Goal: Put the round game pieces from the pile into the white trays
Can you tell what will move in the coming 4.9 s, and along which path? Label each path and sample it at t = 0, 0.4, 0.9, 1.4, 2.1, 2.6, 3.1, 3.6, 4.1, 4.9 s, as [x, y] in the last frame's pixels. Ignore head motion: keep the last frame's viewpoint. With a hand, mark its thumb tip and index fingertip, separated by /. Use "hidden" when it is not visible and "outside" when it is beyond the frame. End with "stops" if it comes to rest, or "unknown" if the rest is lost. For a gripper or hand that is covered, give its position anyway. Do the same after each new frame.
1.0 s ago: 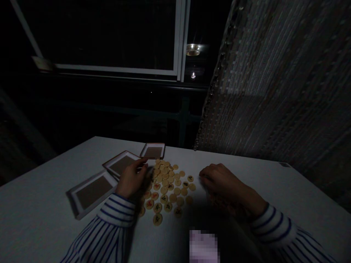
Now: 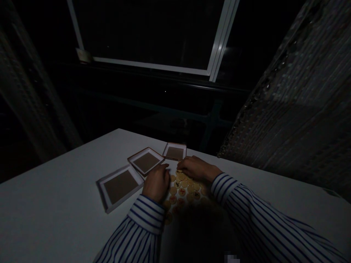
round wooden game piece with red character: hidden [180, 163] [179, 161] [173, 165] hidden hidden hidden hidden hidden [193, 164]
left hand: [168, 171]/[169, 165] [168, 171]/[170, 165] [172, 171]/[173, 163] [175, 168]/[175, 162] [169, 168]/[167, 171] [170, 169]/[168, 174] [170, 170]/[168, 174] [170, 168]/[169, 170] [165, 160]/[166, 159] [171, 161]/[172, 160]

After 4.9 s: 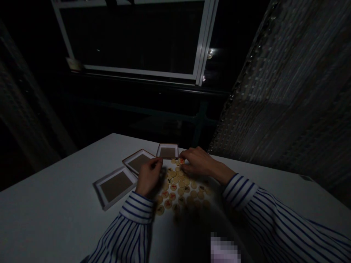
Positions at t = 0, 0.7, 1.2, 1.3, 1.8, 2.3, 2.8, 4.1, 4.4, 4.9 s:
round wooden game piece with red character: [182, 161] [203, 182] [220, 190] [222, 188] [228, 182] [227, 188] [228, 190] [230, 192] [228, 190] [225, 186]
left hand: [162, 160]/[163, 159] [201, 188]/[201, 183] [222, 189]/[218, 187] [224, 188]/[220, 186] [231, 181]/[226, 179] [229, 186]/[226, 185] [229, 188]/[229, 187] [229, 189]/[228, 189] [228, 188]/[226, 190] [225, 186]/[222, 187]
right hand: [183, 165]/[182, 160] [205, 188]/[200, 178] [224, 198]/[216, 184] [228, 197]/[220, 181] [242, 184]/[233, 177] [237, 186]/[228, 182] [233, 189]/[225, 186] [233, 188]/[224, 185] [234, 187]/[224, 184] [233, 186]/[224, 181]

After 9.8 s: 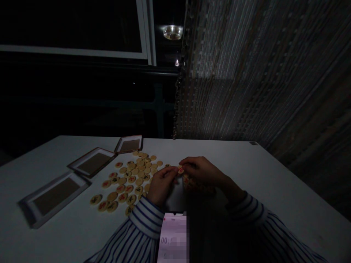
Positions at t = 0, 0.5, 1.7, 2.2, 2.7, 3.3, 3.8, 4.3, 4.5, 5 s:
round wooden game piece with red character: [181, 170] [179, 169] [178, 167] [182, 160] [188, 162] [186, 167] stops
right hand: [185, 167]/[178, 165] [184, 167]/[180, 166] [180, 172]/[177, 165] [185, 166]/[180, 159] [189, 164]/[187, 161] [187, 168]/[189, 171] [187, 168]/[190, 172] [187, 168]/[190, 173] [187, 169]/[190, 173] [188, 166]/[188, 168]

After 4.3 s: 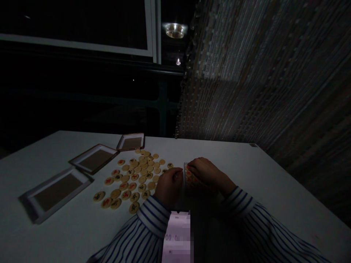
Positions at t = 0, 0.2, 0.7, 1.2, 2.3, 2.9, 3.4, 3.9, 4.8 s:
left hand: [181, 173]/[184, 171] [182, 173]/[184, 171] [181, 172]/[184, 171] [180, 171]/[182, 169] [160, 176]/[162, 173] [143, 176]/[144, 172] [129, 177]/[130, 173] [126, 170]/[128, 166] [124, 175]/[128, 171]
right hand: [190, 168]/[192, 172] [190, 168]/[192, 172] [191, 166]/[191, 167] [203, 152]/[198, 149] [201, 156]/[194, 152] [194, 161]/[188, 155] [190, 163]/[185, 156] [178, 168]/[174, 164] [138, 176]/[141, 174]

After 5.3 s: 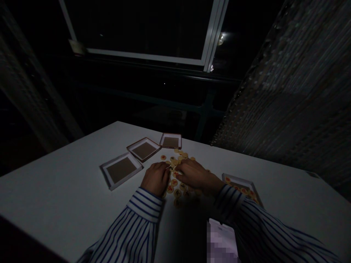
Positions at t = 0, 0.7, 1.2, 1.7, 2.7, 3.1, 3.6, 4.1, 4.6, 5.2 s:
round wooden game piece with red character: [175, 174] [176, 173] [178, 169] [183, 168] [204, 177] [215, 179] [231, 178] [238, 182] [237, 184] [238, 187]
left hand: [169, 169]/[171, 166] [168, 169]/[170, 165] [169, 168]/[170, 164] [173, 167]/[174, 163] [200, 177]/[198, 173] [214, 179]/[209, 175] [230, 179]/[224, 175] [236, 181]/[231, 179] [234, 184]/[232, 182] [235, 186]/[234, 184]
right hand: [178, 175]/[178, 173] [177, 175]/[178, 172] [179, 172]/[180, 169] [184, 172]/[184, 168] [210, 186]/[206, 171] [238, 180]/[232, 170] [251, 179]/[241, 173] [249, 181]/[239, 176] [242, 182]/[234, 179] [239, 186]/[231, 184]

